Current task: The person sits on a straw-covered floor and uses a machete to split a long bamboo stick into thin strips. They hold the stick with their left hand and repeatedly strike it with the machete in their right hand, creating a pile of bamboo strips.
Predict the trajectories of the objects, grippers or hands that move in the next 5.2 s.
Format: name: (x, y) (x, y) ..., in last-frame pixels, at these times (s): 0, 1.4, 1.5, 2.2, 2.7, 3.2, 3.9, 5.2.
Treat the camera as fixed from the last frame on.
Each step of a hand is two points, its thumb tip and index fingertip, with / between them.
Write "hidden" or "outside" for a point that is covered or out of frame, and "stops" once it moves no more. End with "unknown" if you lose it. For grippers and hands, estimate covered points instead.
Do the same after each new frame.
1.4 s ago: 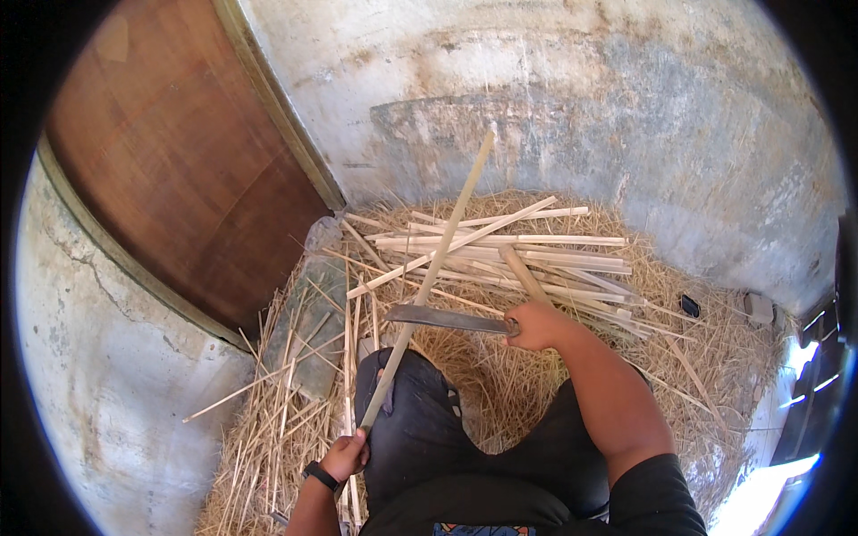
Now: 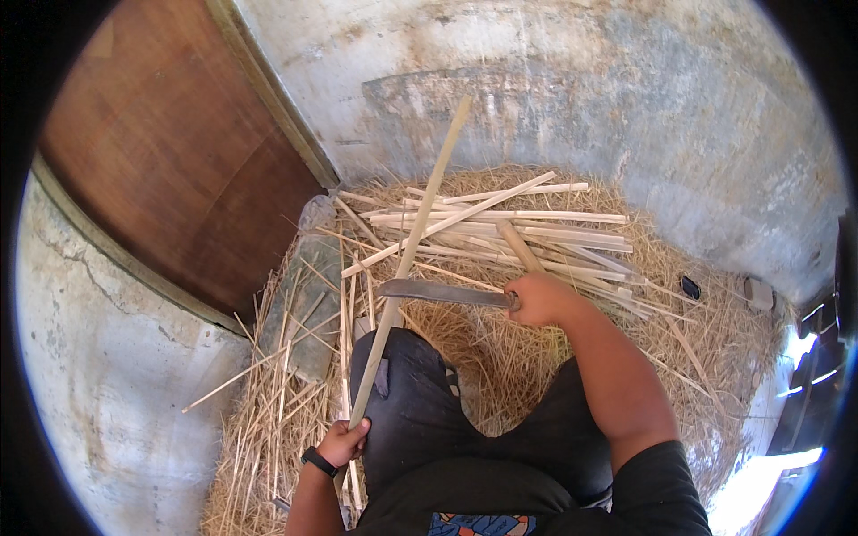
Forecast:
long bamboo strip: (405, 263) (400, 263) (400, 263) (400, 260) (399, 259) (398, 259) (405, 258) (434, 264)
machete with dark steel blade: (459, 295) (449, 306) (449, 306) (448, 306) (448, 307) (448, 307) (449, 326) (464, 279)
right hand: (510, 319)/(511, 298) (502, 329)/(502, 310) (501, 327)/(503, 310) (502, 329)/(502, 313) (499, 330)/(502, 312) (501, 332)/(502, 315) (511, 332)/(512, 317) (513, 306)/(517, 292)

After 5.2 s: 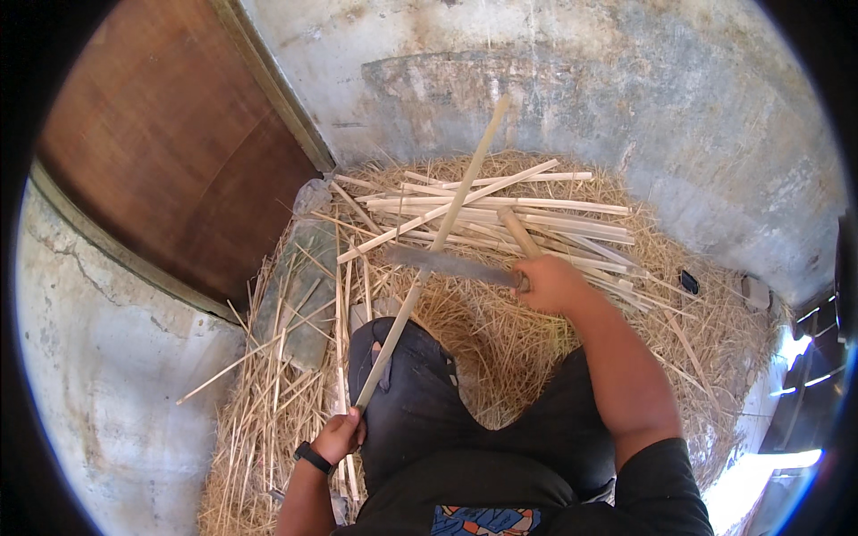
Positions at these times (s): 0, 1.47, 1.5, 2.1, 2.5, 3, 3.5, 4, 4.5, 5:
machete with dark steel blade: (466, 268) (493, 236) (495, 233) (473, 266) (465, 277) (464, 279) (458, 290) stops
right hand: (517, 297)/(521, 283) (530, 281)/(536, 266) (531, 281)/(536, 265) (523, 298)/(526, 281) (519, 305)/(523, 287) (515, 308)/(519, 289) (511, 314)/(511, 293) stops

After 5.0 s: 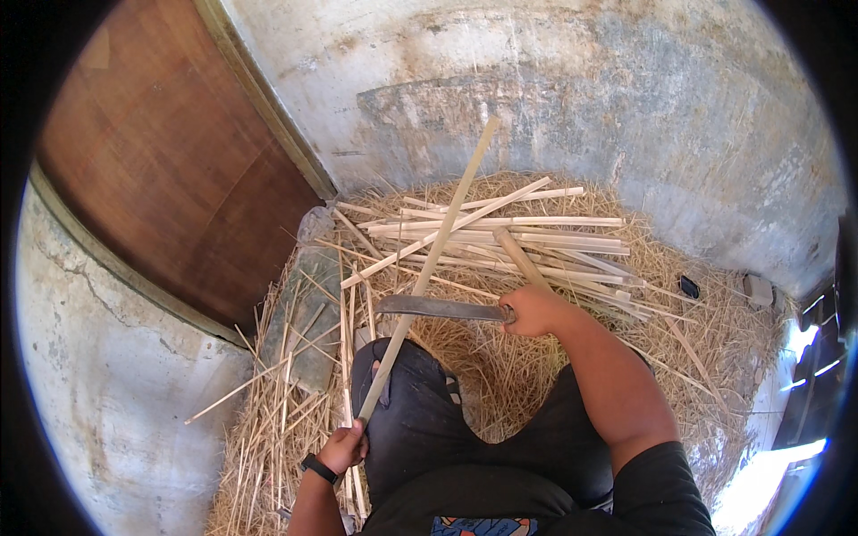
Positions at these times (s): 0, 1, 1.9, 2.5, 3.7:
machete with dark steel blade: (453, 310) (450, 312) (450, 308) (464, 288) (471, 280)
right hand: (504, 331)/(506, 310) (502, 336)/(503, 316) (507, 328)/(506, 309) (516, 316)/(521, 299) (517, 308)/(523, 294)

